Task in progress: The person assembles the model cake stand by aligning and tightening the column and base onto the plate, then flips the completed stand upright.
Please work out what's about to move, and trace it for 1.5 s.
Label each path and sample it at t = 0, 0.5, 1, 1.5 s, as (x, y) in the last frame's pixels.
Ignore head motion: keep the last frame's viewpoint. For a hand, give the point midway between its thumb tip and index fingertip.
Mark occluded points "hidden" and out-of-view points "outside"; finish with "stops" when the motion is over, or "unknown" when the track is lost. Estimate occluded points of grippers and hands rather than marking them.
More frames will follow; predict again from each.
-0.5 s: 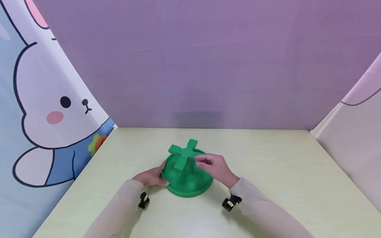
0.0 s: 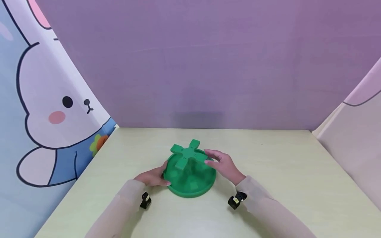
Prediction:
right hand: (204, 156) (201, 161) (197, 158) (196, 158)

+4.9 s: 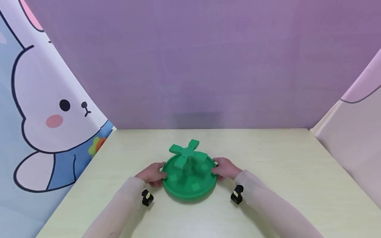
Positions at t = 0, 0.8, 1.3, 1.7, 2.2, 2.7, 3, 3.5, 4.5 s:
green round cake stand plate: (190, 176) (197, 168) (200, 161) (202, 158) (202, 156) (201, 156) (203, 155) (200, 157) (198, 155)
green cross-shaped base with column: (188, 153) (197, 141) (199, 135) (198, 133) (198, 129) (198, 129) (200, 125) (201, 124) (195, 125)
left hand: (164, 170) (170, 163) (175, 156) (175, 154) (176, 154) (173, 153) (171, 152) (171, 154) (171, 149)
right hand: (210, 167) (220, 160) (225, 154) (227, 154) (226, 154) (225, 160) (229, 155) (229, 158) (224, 151)

